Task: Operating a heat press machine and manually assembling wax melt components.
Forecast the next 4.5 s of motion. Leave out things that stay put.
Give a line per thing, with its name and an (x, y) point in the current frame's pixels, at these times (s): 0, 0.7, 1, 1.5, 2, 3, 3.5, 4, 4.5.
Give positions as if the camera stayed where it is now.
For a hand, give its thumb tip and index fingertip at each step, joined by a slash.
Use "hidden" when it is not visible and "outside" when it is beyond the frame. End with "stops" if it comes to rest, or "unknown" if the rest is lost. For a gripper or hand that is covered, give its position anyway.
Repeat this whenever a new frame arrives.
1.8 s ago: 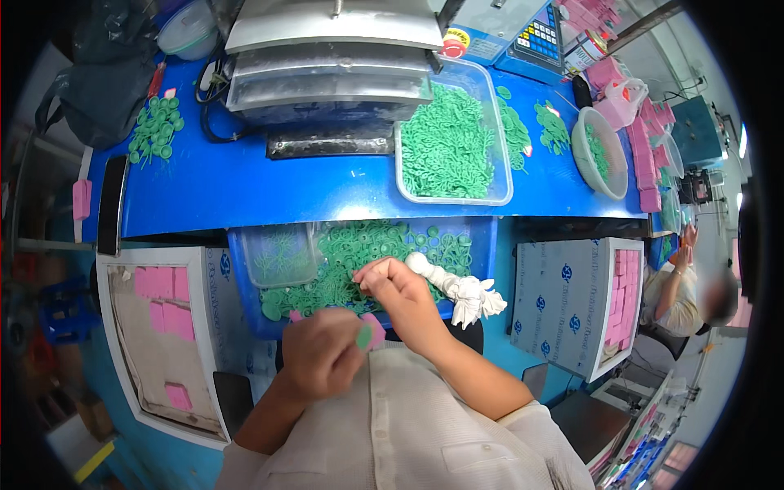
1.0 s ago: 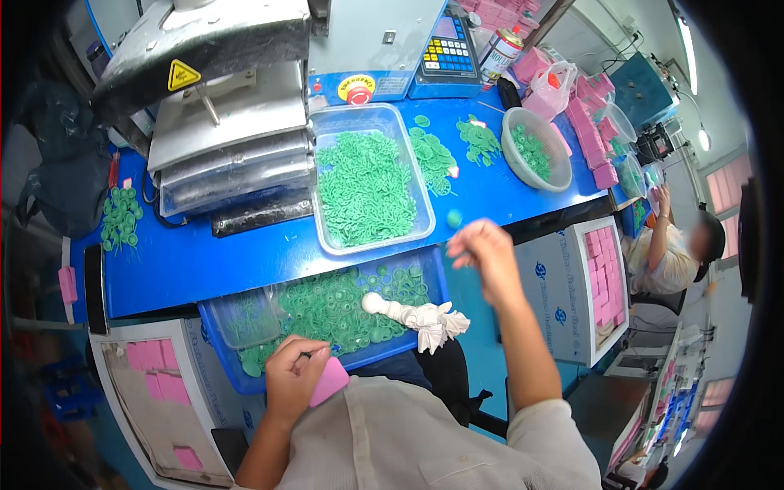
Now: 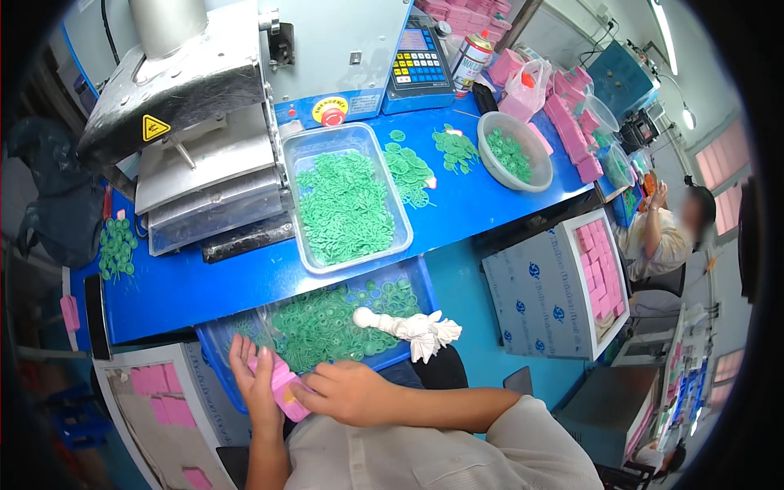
pink rubber mold: (283, 386) (261, 372) (262, 376) (268, 383) (251, 370) (294, 374) (305, 388) (291, 388) (362, 352)
white cloth powder pouch: (407, 328) (390, 321) (358, 342) (296, 369) (358, 376) (408, 336) stops
clear plastic plate: (216, 217) (216, 217) (216, 217) (216, 217) (216, 217) (216, 217) (216, 217) (216, 217) (217, 198)
left hand: (259, 351)/(240, 335) (196, 351)/(261, 330) (202, 355)/(267, 334) (208, 358)/(263, 332) (197, 357)/(253, 329) (278, 390)/(291, 349) (324, 400)/(303, 371) (280, 366)/(307, 348) (175, 226)/(218, 220)
right hand: (321, 405)/(297, 388) (414, 341)/(411, 309) (380, 373)/(382, 333) (351, 383)/(327, 348) (372, 399)/(355, 367) (310, 388)/(305, 361) (316, 394)/(309, 369) (310, 414)/(277, 364) (357, 383)/(358, 312)

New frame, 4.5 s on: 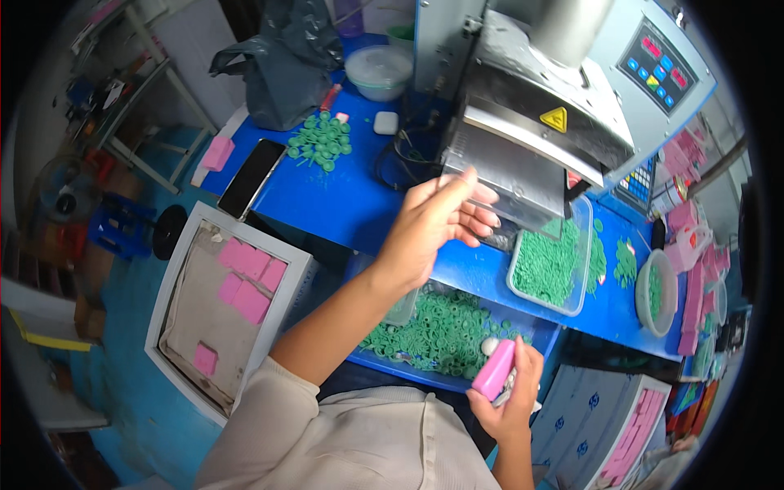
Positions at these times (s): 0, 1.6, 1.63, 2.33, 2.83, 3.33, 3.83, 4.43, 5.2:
pink rubber mold: (495, 370) (459, 350) (461, 346) (517, 216) (520, 157) hidden hidden hidden hidden
pink rubber mold: (397, 209) (397, 209) (397, 209) (397, 209) (397, 209) (278, 273) (217, 307) (213, 284) (213, 284)
clear plastic plate: (508, 186) (419, 367) (420, 363) (489, 275) (502, 204) (515, 174) (523, 176) (538, 169) (525, 178)
left hand: (460, 177)/(487, 199) (383, 423)/(404, 415) (383, 424)/(404, 417) (440, 359)/(465, 360) (432, 245)/(439, 245) (410, 232)/(392, 199) (223, 314)/(212, 298) (215, 322)/(199, 306) (264, 270)/(249, 251)
right hand: (466, 391)/(518, 339) (434, 381)/(487, 322) (434, 381)/(488, 315) (490, 406)/(528, 329) (521, 282)/(543, 230) (556, 225)/(554, 211) (564, 223)/(562, 205) (573, 219)/(571, 197) (566, 222)/(561, 203)

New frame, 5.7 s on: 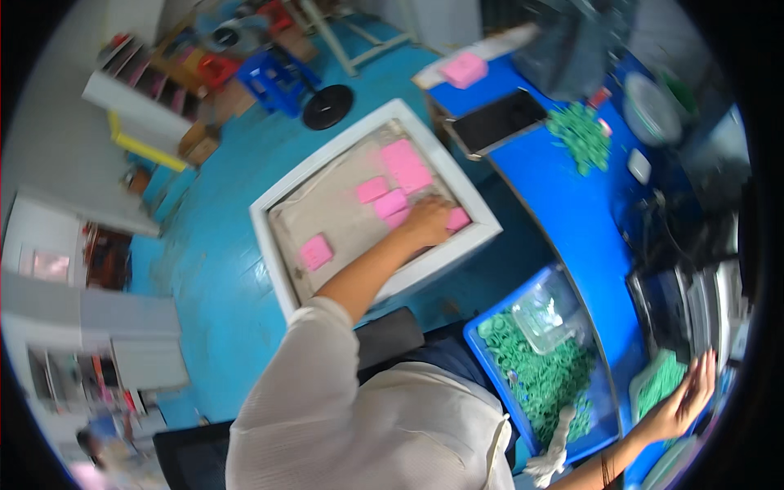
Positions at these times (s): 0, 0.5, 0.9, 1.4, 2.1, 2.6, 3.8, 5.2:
pink rubber mold: (456, 219) (463, 241) (565, 391) (581, 408) (589, 406) (593, 392) (592, 351) (606, 379)
green tree-shaped wax piece: hidden hidden hidden hidden (559, 404) (559, 398) (590, 396) (567, 408)
left hand: (449, 233)/(449, 211) (473, 259)/(468, 225) (553, 403)/(565, 375) (550, 413)/(565, 395) (532, 424)/(581, 393) (539, 415)/(579, 385) (536, 396)/(566, 340) (565, 422)/(586, 368)

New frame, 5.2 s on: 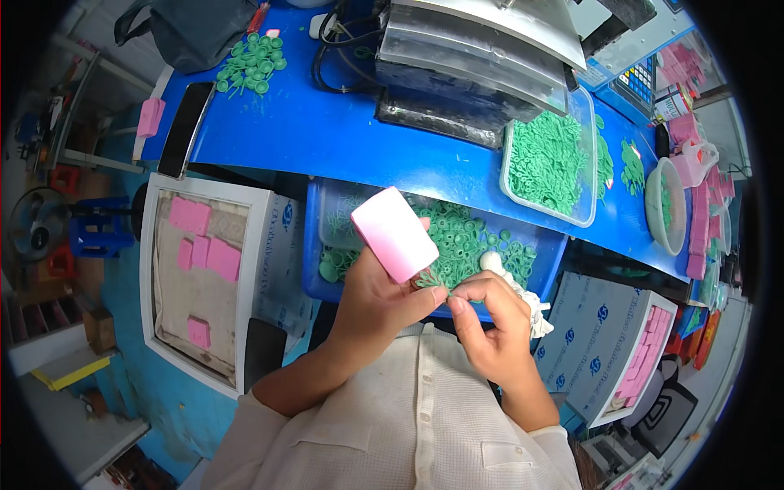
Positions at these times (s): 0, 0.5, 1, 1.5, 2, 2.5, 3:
pink rubber mold: (394, 234) (406, 280) (404, 261) (418, 264) (413, 269) (417, 262) (436, 299)
white cloth powder pouch: (519, 294) (519, 294) (505, 284) (478, 295) (472, 298) (506, 270) (551, 320)
left hand: (440, 297)/(418, 226) (343, 232)/(426, 294) (417, 309)/(404, 215) (413, 297)/(445, 213) (404, 307)/(434, 199) (415, 270)/(423, 206) (435, 314)/(438, 280)
right hand: (451, 304)/(460, 303) (524, 215)/(530, 237) (503, 309)/(521, 296) (501, 329)/(508, 281) (510, 329)/(515, 289) (520, 300)/(525, 261) (446, 323)/(463, 283)

